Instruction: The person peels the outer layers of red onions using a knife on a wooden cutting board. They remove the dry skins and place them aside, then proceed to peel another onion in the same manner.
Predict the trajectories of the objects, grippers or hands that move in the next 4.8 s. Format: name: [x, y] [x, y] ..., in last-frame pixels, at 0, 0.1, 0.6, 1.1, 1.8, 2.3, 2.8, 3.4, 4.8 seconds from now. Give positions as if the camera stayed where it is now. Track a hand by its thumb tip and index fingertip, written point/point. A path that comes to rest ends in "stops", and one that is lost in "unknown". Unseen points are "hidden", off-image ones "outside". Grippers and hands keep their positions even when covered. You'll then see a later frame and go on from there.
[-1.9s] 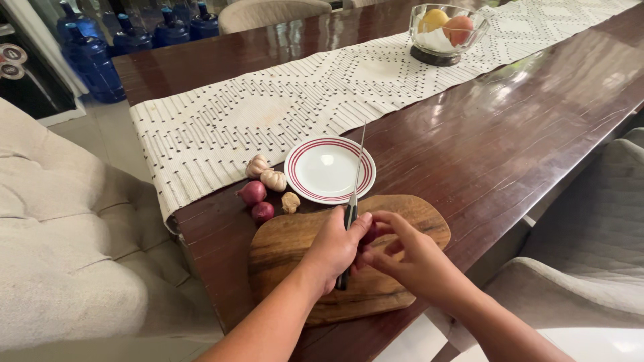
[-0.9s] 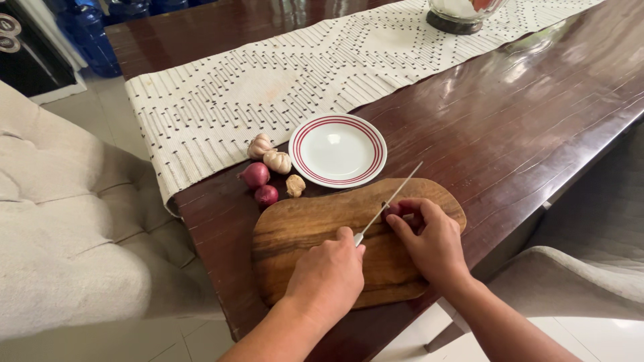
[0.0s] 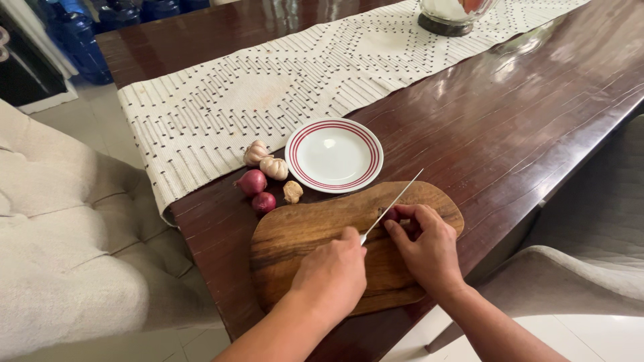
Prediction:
black-handled knife: [369, 231] [375, 224] [371, 225] [363, 234] [355, 246] [351, 247] [377, 215] [370, 209] [377, 222]
small red onion: [392, 216] [391, 217] [391, 216] [391, 215] [392, 214] [396, 219] [392, 210] [386, 208] [405, 210]
left hand: [363, 248]/[350, 252] [370, 238]/[359, 242] [356, 243]/[353, 240] [348, 255]/[344, 253] [345, 266]/[335, 267] [343, 267]/[333, 269] [366, 219]/[353, 214] [356, 210]/[374, 204] [371, 231]/[368, 239]
right hand: [389, 222]/[396, 210] [388, 222]/[395, 210] [388, 222]/[394, 211] [389, 221]/[396, 209] [379, 226]/[397, 209] [390, 230]/[399, 212] [381, 219]/[392, 205] [375, 219]/[382, 204] [406, 216]/[415, 207]

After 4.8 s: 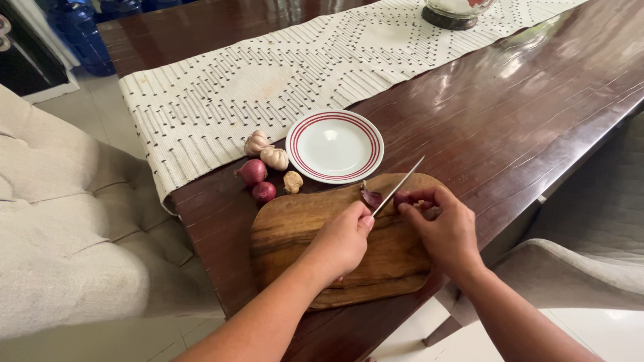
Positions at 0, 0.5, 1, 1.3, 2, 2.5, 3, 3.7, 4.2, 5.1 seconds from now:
black-handled knife: [375, 212] [377, 215] [384, 220] [388, 225] [393, 222] [391, 219] [387, 224] [377, 220] [394, 187] [390, 195]
small red onion: [404, 201] [408, 203] [411, 203] [414, 203] [417, 203] [416, 201] [416, 201] [413, 198] [409, 189] [408, 189]
left hand: [369, 221]/[366, 229] [374, 219]/[371, 223] [380, 227]/[375, 230] [384, 234]/[378, 233] [385, 237]/[383, 231] [382, 239]/[380, 231] [376, 244]/[372, 240] [371, 229]/[358, 221] [387, 180]/[402, 185] [382, 186]/[398, 181]
right hand: [404, 208]/[414, 198] [414, 202]/[419, 191] [408, 209]/[417, 194] [410, 207]/[421, 197] [412, 207]/[423, 200] [413, 207]/[422, 200] [413, 207]/[423, 199] [415, 210]/[418, 195] [417, 182]/[404, 179] [406, 194]/[401, 181]

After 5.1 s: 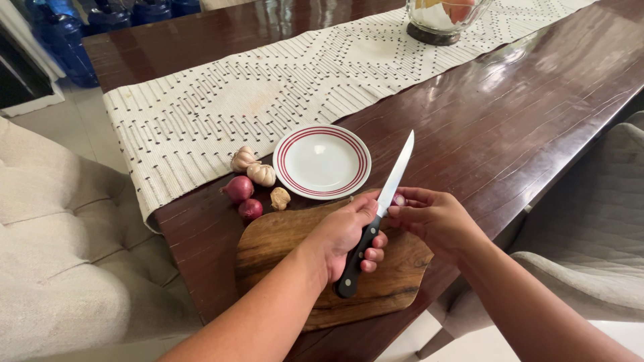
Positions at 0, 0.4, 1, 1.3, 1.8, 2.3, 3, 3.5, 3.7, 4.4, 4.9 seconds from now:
black-handled knife: [381, 209] [363, 204] [397, 195] [387, 202] [364, 212] [407, 199] [401, 192] [400, 187] [397, 187] [420, 194] [420, 193]
small red onion: [399, 202] [413, 198] [416, 201] [422, 196] [414, 197] [418, 196] [415, 193] [418, 195] [423, 194] [421, 188] [421, 187]
left hand: [372, 201]/[389, 195] [356, 206]/[366, 194] [392, 195]/[399, 190] [381, 204]/[389, 192] [370, 216]/[364, 220] [408, 184]/[402, 175] [397, 192]/[389, 180] [395, 188]/[402, 184] [397, 182]/[397, 195] [415, 192]/[408, 181] [417, 195]/[417, 180]
right hand: [397, 207]/[392, 194] [414, 199]/[411, 187] [422, 208]/[418, 192] [433, 198]/[423, 186] [417, 199]/[410, 188] [425, 200]/[416, 191] [428, 196]/[412, 187] [431, 197]/[416, 186] [437, 195]/[420, 186] [436, 188]/[420, 186] [436, 185]/[422, 185]

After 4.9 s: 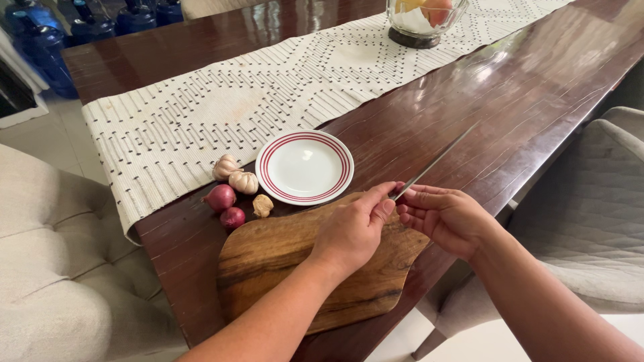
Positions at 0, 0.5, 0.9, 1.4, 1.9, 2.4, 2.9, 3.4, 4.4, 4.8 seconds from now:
black-handled knife: [396, 197] [383, 191] [387, 203] [387, 198] [365, 192] [389, 204] [390, 204] [379, 194] [371, 191] [369, 190]
left hand: [393, 200]/[394, 184] [380, 192]/[381, 184] [388, 206]/[379, 188] [385, 203]/[388, 186] [366, 184]/[369, 180] [390, 212]/[388, 190] [390, 212]/[391, 191] [373, 197]/[383, 192] [370, 189]/[379, 185] [368, 189]/[371, 173]
right hand: [414, 188]/[401, 189] [410, 190]/[396, 196] [415, 186]/[394, 186] [409, 186]/[393, 189] [403, 200]/[389, 190] [411, 194]/[393, 191] [412, 195]/[393, 192] [405, 200]/[391, 190] [404, 194]/[394, 188] [407, 194]/[394, 184]

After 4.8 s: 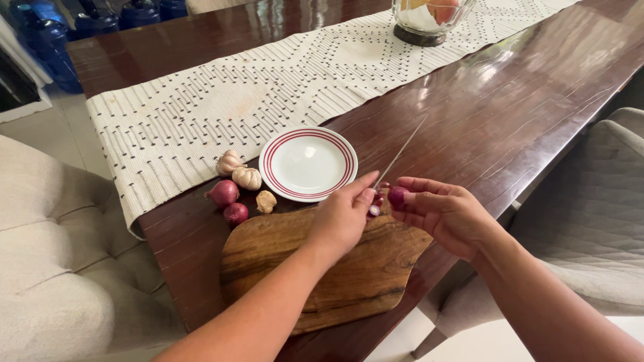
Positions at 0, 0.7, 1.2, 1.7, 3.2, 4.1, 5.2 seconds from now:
black-handled knife: [374, 188] [394, 189] [391, 189] [395, 191] [383, 195] [383, 186] [384, 190]
left hand: [374, 187]/[377, 171] [393, 191]/[397, 179] [385, 196]/[383, 183] [394, 192]/[396, 184] [375, 186]/[392, 185] [380, 189]/[383, 182] [379, 198]/[385, 197]
right hand: [412, 192]/[399, 182] [415, 193]/[417, 166] [411, 193]/[418, 166] [406, 196]/[419, 163] [409, 194]/[401, 184] [406, 193]/[415, 168] [405, 191]/[409, 172]

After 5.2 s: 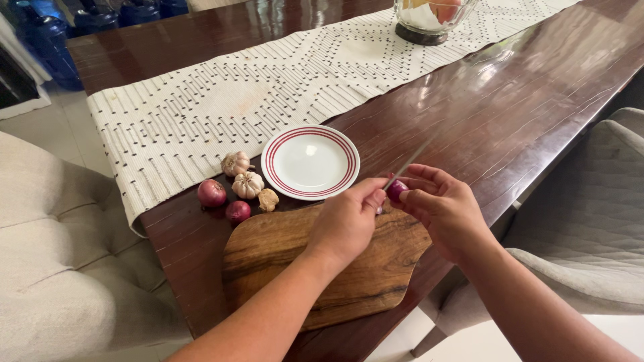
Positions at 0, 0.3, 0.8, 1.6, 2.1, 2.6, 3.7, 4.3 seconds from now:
black-handled knife: [385, 188] [367, 187] [374, 185] [371, 179] [391, 184] [389, 187] [370, 190] [367, 196]
small red onion: [397, 190] [395, 188] [395, 187] [402, 181] [402, 182] [402, 184] [413, 182] [419, 191]
left hand: [381, 196]/[386, 195] [362, 191]/[371, 186] [371, 187]/[365, 183] [367, 180]/[379, 176] [381, 189]/[362, 168] [392, 180]/[396, 168] [378, 189]/[362, 207] [379, 210]/[366, 186]
right hand: [406, 190]/[410, 170] [414, 185]/[399, 175] [406, 185]/[400, 175] [415, 180]/[417, 164] [416, 176]/[405, 176] [415, 180]/[404, 173] [428, 178]/[409, 178] [436, 186]/[417, 180]

